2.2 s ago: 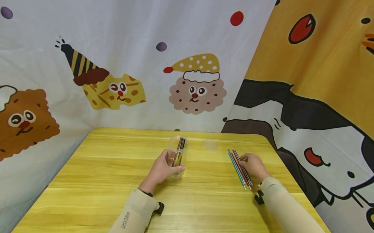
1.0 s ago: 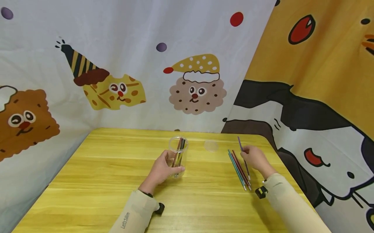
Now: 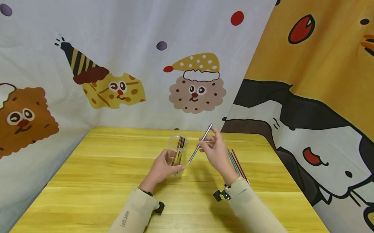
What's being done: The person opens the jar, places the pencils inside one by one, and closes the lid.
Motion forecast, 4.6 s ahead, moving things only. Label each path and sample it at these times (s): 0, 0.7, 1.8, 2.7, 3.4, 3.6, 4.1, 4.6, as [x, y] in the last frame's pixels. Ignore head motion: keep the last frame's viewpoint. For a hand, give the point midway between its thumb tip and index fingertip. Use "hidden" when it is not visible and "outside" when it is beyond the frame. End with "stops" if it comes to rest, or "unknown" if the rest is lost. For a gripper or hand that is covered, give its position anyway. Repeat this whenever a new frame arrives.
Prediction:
purple pencil: [200, 144] [193, 144] [200, 134] [199, 127] [180, 154] stops
right hand: [206, 134] [197, 133] [208, 126] [206, 122] [184, 138] [183, 140] stops

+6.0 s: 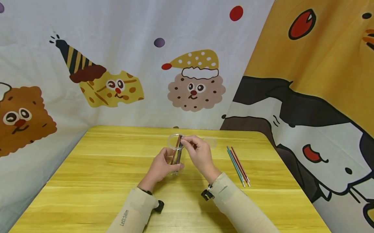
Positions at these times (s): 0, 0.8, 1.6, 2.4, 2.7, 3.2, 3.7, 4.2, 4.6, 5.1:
pinkish-red pencil: [240, 166] [240, 166] [240, 166] [240, 166] [240, 165] [243, 162] [243, 164] [240, 144] [227, 117] [195, 129]
right hand: [182, 142] [181, 142] [205, 142] [240, 157] [240, 159] [242, 159] [241, 162] [241, 138] [241, 109] [204, 121]

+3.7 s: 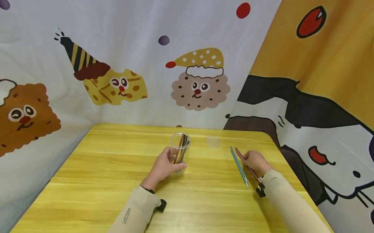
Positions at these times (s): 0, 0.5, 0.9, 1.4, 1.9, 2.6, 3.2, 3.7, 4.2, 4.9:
pinkish-red pencil: [248, 165] [245, 145] [234, 117] [200, 130] [193, 136] [190, 141] [188, 143] [186, 147] [184, 148] [182, 154]
right hand: [245, 162] [245, 139] [246, 109] [208, 121] [198, 128] [195, 131] [192, 132] [190, 133] [188, 135] [183, 139]

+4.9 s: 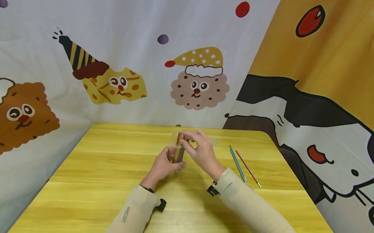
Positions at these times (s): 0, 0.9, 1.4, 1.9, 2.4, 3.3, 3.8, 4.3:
light blue pencil: [238, 164] [238, 164] [238, 164] [238, 164] [239, 165] [238, 166] [237, 165] [244, 155]
right hand: [182, 138] [181, 141] [210, 136] [229, 156] [233, 155] [235, 158] [234, 159] [237, 140]

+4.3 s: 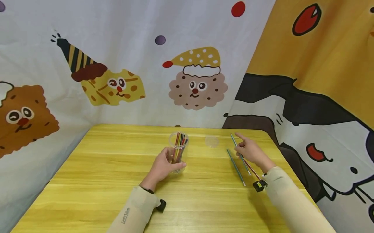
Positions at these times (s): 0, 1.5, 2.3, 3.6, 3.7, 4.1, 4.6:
light blue pencil: [241, 155] [203, 131] [182, 147] [179, 154] stops
right hand: [236, 140] [217, 117] [186, 132] [179, 144] [179, 144] [178, 141] [184, 142]

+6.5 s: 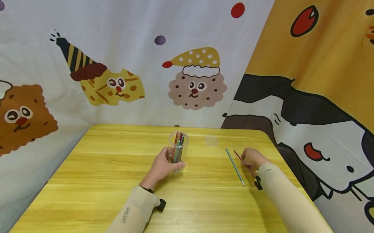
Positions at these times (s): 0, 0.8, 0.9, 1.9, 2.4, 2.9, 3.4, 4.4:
red pencil: [247, 167] [248, 166] [248, 166] [249, 128] [222, 123] [215, 123] [196, 134] [185, 150]
right hand: [243, 162] [245, 165] [243, 164] [249, 112] [223, 108] [214, 110] [194, 123] [181, 135]

